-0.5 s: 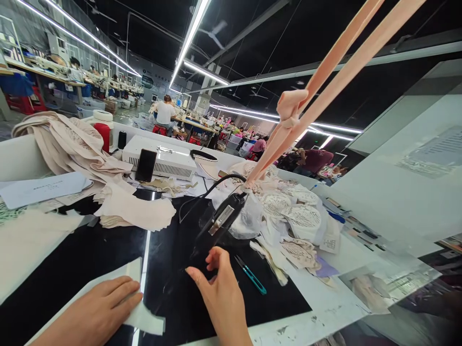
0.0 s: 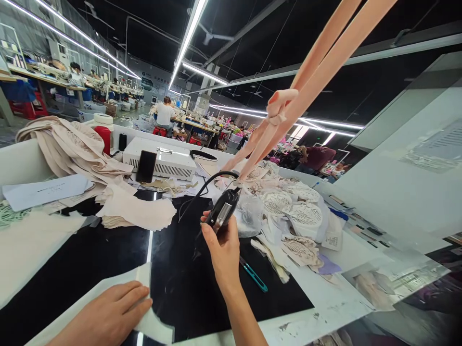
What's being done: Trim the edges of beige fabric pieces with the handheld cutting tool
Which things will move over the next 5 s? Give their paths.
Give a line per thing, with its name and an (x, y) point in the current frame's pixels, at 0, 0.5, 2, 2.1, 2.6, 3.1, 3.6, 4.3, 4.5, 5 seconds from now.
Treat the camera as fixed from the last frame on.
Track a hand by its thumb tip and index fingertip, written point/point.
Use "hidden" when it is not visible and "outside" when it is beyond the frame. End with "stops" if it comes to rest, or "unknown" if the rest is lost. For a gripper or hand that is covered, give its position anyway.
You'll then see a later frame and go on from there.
beige fabric piece: (123, 284) (118, 295) (116, 305) (115, 306) stops
black handheld cutting tool: (221, 214) (211, 216) (197, 214) (197, 212) (197, 212) (196, 212) (198, 212) (197, 212) (193, 213) (190, 214)
left hand: (122, 309)/(149, 303) (139, 306)/(145, 309) (150, 282)/(153, 280) (149, 283)/(152, 281) (149, 283)/(154, 276) (150, 283)/(152, 276) (150, 284)/(153, 276) stops
right hand: (199, 221)/(207, 213) (176, 221)/(198, 204) (169, 216)/(185, 205) (169, 216)/(184, 205) (167, 215)/(183, 206) (167, 216)/(183, 205) (169, 215)/(184, 204) (167, 215)/(183, 206) (165, 213)/(181, 206) (161, 216)/(179, 207)

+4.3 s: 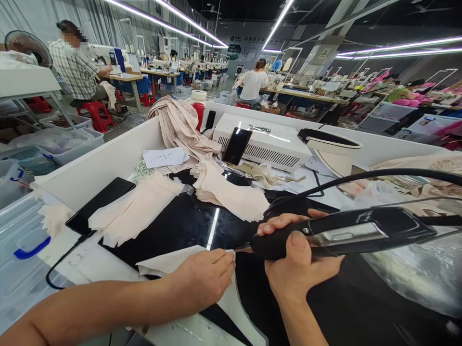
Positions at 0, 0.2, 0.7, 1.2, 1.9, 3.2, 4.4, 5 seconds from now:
beige fabric piece: (195, 269) (195, 269) (194, 269) (193, 268) (192, 250) stops
black handheld cutting tool: (341, 234) (327, 230) (320, 230) (330, 231) outside outside (413, 345) outside
left hand: (227, 272)/(232, 265) (227, 273)/(233, 264) (227, 273)/(233, 263) (225, 269)/(230, 261) (236, 306)/(242, 299) (234, 299)/(226, 308) (236, 302)/(234, 301) (233, 298)/(234, 300)
right hand: (285, 220)/(304, 213) (280, 216)/(300, 212) (272, 217)/(295, 211) (278, 216)/(302, 211) (353, 317)/(380, 294) (335, 321)/(366, 298) (337, 303)/(376, 288) (346, 317)/(375, 294)

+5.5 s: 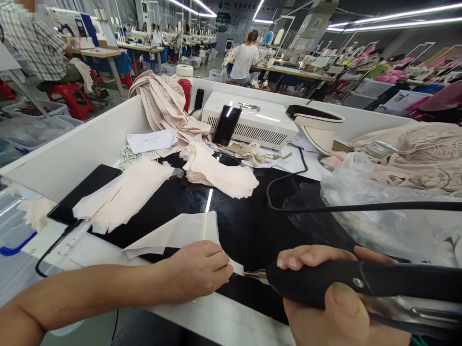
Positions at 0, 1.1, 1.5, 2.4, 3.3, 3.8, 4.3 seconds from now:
beige fabric piece: (189, 233) (193, 234) (194, 233) (192, 232) (190, 230) (202, 232) (213, 243)
black handheld cutting tool: (375, 293) (352, 259) (345, 257) (378, 289) (381, 293) (395, 280) (366, 244)
left hand: (224, 268)/(220, 274) (224, 264)/(223, 271) (224, 264)/(224, 269) (222, 262)/(217, 272) (214, 260)/(217, 272) (215, 246)/(216, 252) (203, 242)/(202, 253)
right hand: (314, 263)/(346, 248) (298, 237)/(331, 226) (292, 231)/(325, 224) (318, 257)/(349, 244) (323, 259)/(352, 249) (324, 251)/(348, 240) (311, 221)/(335, 218)

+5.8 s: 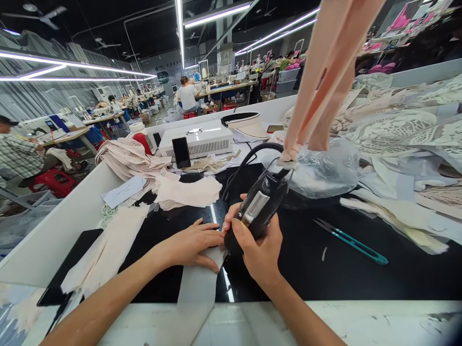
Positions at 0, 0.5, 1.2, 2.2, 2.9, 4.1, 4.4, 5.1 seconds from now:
beige fabric piece: (201, 274) (200, 275) (205, 289) (205, 275) (210, 278) (212, 280) (213, 281) (205, 279)
black handheld cutting tool: (256, 210) (254, 214) (251, 209) (270, 220) (269, 221) (235, 187) (243, 192) (251, 193)
left hand: (219, 272)/(229, 250) (220, 275)/(233, 246) (212, 268)/(213, 261) (204, 246)/(216, 245) (206, 251)/(217, 246) (209, 251)/(219, 247) (206, 253)/(220, 250) (202, 251)/(214, 247)
right hand: (225, 214)/(235, 206) (222, 221)/(232, 209) (215, 222)/(236, 211) (233, 228)/(246, 208) (239, 221)/(254, 202) (207, 195)/(226, 184) (212, 199)/(231, 186) (218, 200)/(237, 188)

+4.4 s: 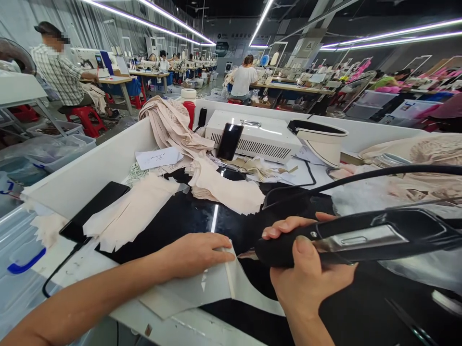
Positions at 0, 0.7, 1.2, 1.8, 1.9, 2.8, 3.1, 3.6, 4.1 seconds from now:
beige fabric piece: (215, 284) (210, 281) (208, 282) (207, 283) (207, 284) (207, 264) stops
black handheld cutting tool: (350, 239) (347, 242) (323, 240) (308, 237) (319, 242) (376, 288) (375, 295) (367, 282) (346, 272)
left hand: (217, 255)/(232, 259) (215, 252)/(229, 255) (220, 265)/(227, 266) (218, 265)/(230, 268) (218, 266)/(230, 269) (228, 281)/(237, 286) (225, 285)/(232, 291) (225, 287)/(236, 291) (229, 287)/(238, 290)
right hand: (290, 224)/(313, 216) (299, 230)/(323, 222) (286, 233)/(314, 226) (277, 232)/(303, 226) (282, 235)/(310, 229) (343, 279)/(368, 269) (345, 288)/(369, 275) (341, 282)/(358, 263) (309, 260)/(339, 254)

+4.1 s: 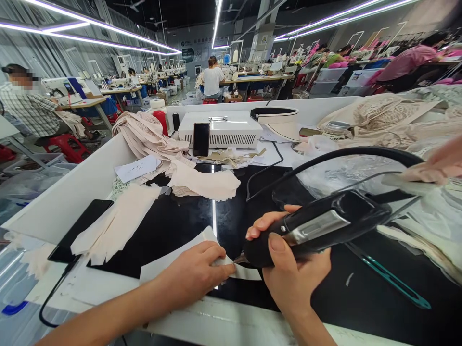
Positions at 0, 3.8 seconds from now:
beige fabric piece: (200, 256) (197, 187)
black handheld cutting tool: (312, 228) (306, 202)
right hand: (260, 221)/(283, 210) (213, 185)/(218, 177)

